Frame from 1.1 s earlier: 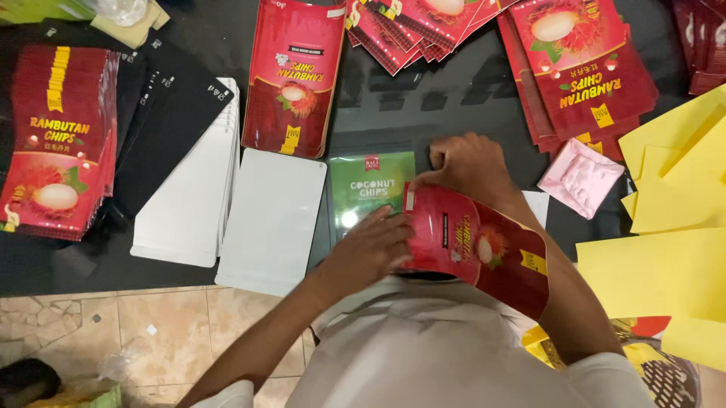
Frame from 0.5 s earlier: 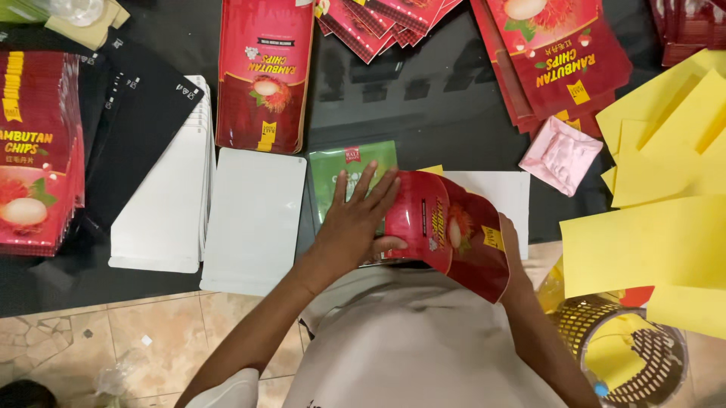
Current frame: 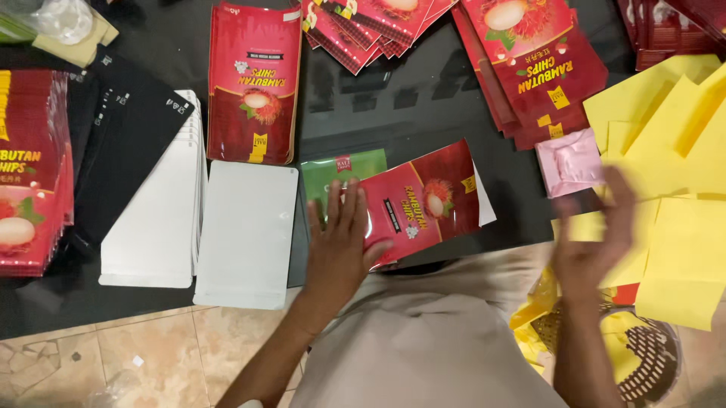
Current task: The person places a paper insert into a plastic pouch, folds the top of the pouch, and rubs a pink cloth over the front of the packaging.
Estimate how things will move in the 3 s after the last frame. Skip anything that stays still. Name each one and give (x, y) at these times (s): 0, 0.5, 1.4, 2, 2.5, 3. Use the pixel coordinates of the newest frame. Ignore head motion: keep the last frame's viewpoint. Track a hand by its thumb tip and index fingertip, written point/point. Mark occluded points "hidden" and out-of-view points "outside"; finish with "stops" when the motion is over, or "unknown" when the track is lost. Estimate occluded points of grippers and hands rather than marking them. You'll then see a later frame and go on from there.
red rambutan chips pouch: (417, 206) (405, 201) (405, 177) (403, 165) (395, 167) (405, 174)
folded pink cloth: (569, 163) (569, 163) (418, 240) (368, 229) (343, 173) (382, 124)
left hand: (395, 246)/(367, 191) (398, 260)/(359, 192) (431, 271)/(441, 253) (431, 266)/(438, 260) (437, 259)/(444, 247) (424, 240)/(416, 184)
right hand: (561, 212)/(611, 175) (432, 194)/(456, 149) (457, 262)/(428, 230) (408, 232)/(397, 223) (386, 175)/(378, 168) (413, 124)/(395, 122)

